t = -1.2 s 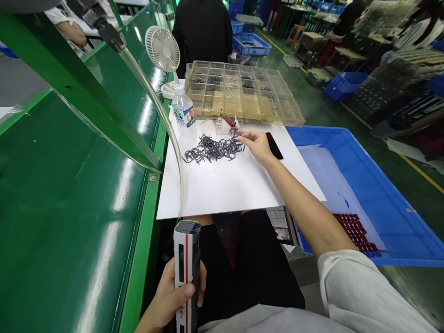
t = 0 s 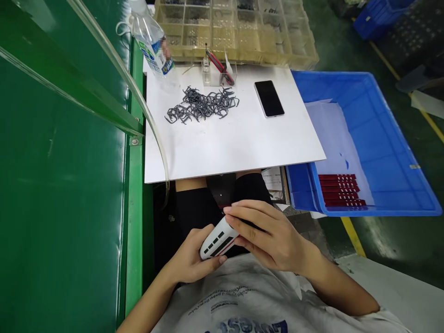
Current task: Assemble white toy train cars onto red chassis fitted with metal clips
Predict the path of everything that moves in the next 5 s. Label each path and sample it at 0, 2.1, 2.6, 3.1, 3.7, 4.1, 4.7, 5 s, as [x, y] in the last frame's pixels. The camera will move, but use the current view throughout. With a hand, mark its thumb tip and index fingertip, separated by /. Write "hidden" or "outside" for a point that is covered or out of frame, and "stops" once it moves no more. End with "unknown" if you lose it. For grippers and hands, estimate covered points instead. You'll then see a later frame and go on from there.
red train chassis: hidden [358, 155] [280, 141] [225, 151] stops
thin translucent strip: hidden [323, 191] [323, 191] [323, 191] [322, 188] [318, 149] [328, 160] [328, 160]
right hand: [237, 237]/[222, 213] [376, 157]/[368, 160] [326, 129]/[303, 132] [234, 144]/[227, 139] [307, 180]/[305, 176] [319, 161]/[313, 152] [311, 191]/[308, 182] [307, 189]/[312, 180]

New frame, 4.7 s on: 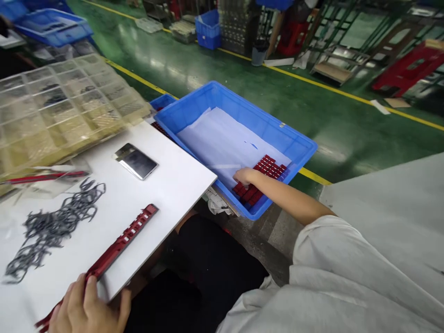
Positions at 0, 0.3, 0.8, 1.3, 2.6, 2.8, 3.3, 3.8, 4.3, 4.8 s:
black smartphone: [137, 161] [137, 161] [137, 161] [118, 159] stops
bunch of red train chassis: [257, 175] [257, 175] [257, 175] [257, 175] [253, 180] [252, 178] [248, 171] [249, 166] [243, 151] [165, 167]
left hand: [127, 289]/[92, 279] [122, 285]/[83, 281] [117, 287]/[78, 286] [114, 292]/[94, 276] [127, 286]/[84, 284] [127, 287]/[83, 284] [128, 287]/[87, 281] [126, 286]/[88, 281] [121, 286]/[81, 283] [116, 291]/[78, 287]
right hand: [246, 192]/[239, 185] [240, 196]/[238, 185] [216, 149]/[217, 143] [121, 179]/[126, 160] [259, 177]/[246, 174] [260, 176]/[248, 174] [256, 173]/[246, 167] [254, 173]/[248, 165] [240, 160]/[231, 149] [168, 169]/[159, 178]

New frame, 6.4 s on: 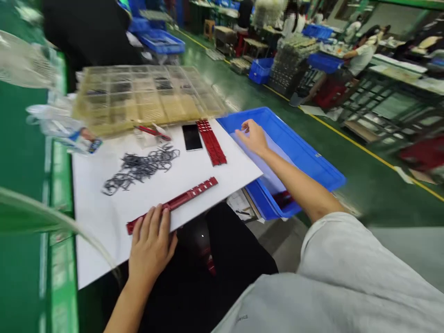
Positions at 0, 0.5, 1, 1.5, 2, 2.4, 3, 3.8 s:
red train chassis: [281, 196] [283, 197] [284, 197] [288, 192] [289, 191] [289, 191] [244, 156] [221, 145]
red train chassis: [286, 203] [286, 203] [291, 200] [296, 194] [293, 193] stops
right hand: [236, 134]/[240, 129] [295, 203]/[283, 194] [290, 200]/[277, 193] [296, 192]/[282, 190] unknown

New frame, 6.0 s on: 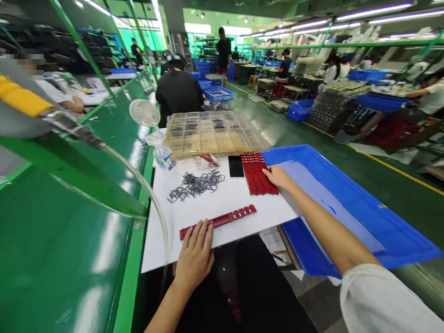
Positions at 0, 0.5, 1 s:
right hand: [260, 169]/[264, 174] [290, 245]/[281, 229] [246, 274]/[247, 250]

